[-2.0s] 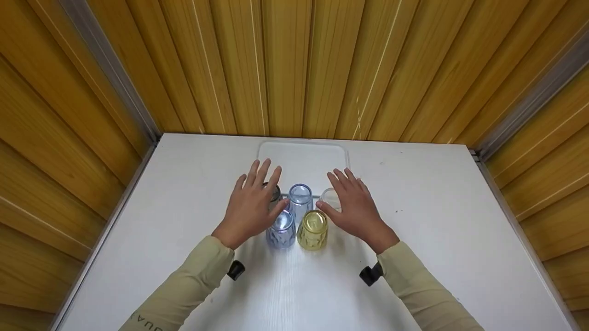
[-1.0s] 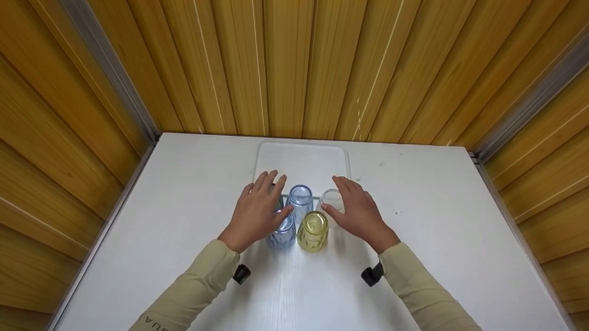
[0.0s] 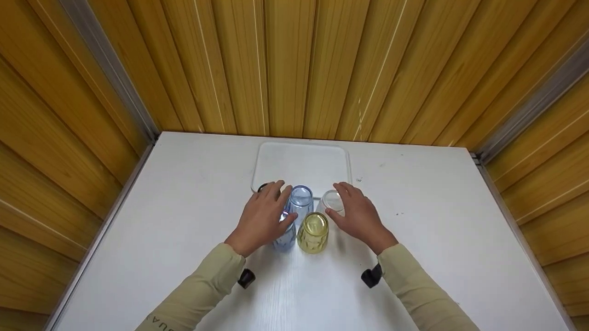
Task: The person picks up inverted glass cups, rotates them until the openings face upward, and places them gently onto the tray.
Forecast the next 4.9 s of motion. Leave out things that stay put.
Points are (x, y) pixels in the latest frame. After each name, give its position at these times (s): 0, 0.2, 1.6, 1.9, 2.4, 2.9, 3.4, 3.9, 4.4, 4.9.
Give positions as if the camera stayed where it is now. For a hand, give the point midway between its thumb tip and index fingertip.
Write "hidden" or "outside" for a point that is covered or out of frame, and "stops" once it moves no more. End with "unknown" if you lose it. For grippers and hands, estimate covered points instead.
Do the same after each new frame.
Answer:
left hand: (299, 205) (299, 206) (298, 209) (297, 209) (299, 209) (301, 210) (306, 211) (310, 211) (313, 212) (319, 213)
right hand: (335, 200) (333, 200) (330, 201) (330, 202) (330, 201) (333, 200) (337, 196) (345, 190) (348, 185) (354, 183)

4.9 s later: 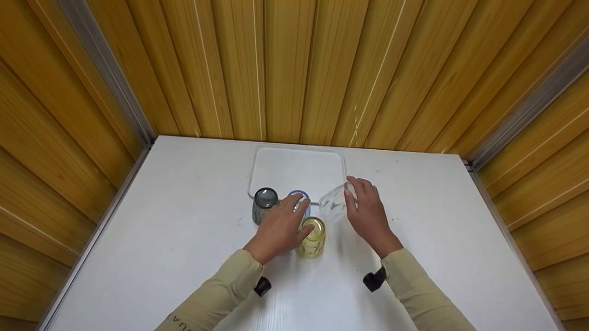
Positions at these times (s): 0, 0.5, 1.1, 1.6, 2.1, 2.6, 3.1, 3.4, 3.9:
clear glass cup: (335, 202) (333, 203) (331, 203) (329, 202) (329, 201) (329, 201) (327, 199) (325, 198) (324, 196)
left hand: (316, 217) (321, 215) (326, 212) (327, 211) (330, 209) (329, 209) (327, 206) (325, 204) (321, 201)
right hand: (351, 187) (352, 186) (352, 185) (350, 185) (350, 185) (350, 185) (349, 184) (348, 184) (338, 193)

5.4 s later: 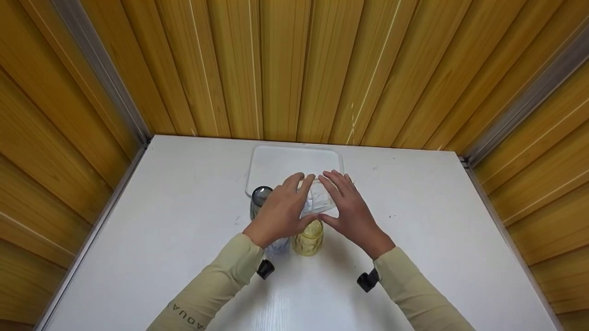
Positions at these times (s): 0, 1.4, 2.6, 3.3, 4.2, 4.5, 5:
clear glass cup: (318, 197) (316, 197) (310, 186) (305, 172) (300, 168) (300, 165) (297, 162)
left hand: (321, 199) (326, 199) (320, 187) (315, 175) (312, 170) (311, 168) (307, 165)
right hand: (324, 199) (323, 201) (319, 211) (311, 226) (312, 231) stops

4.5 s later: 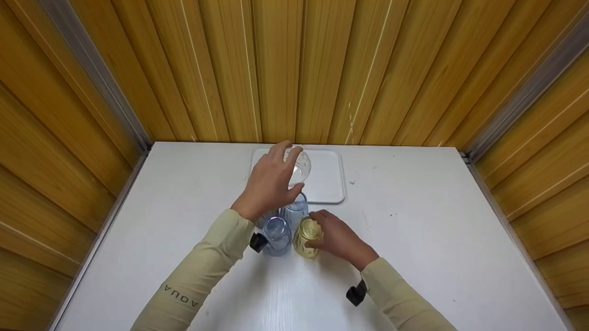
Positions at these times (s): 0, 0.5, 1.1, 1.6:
clear glass cup: (296, 167) (293, 164) (287, 159) (285, 159)
left hand: (308, 169) (304, 167) (297, 162) (296, 158)

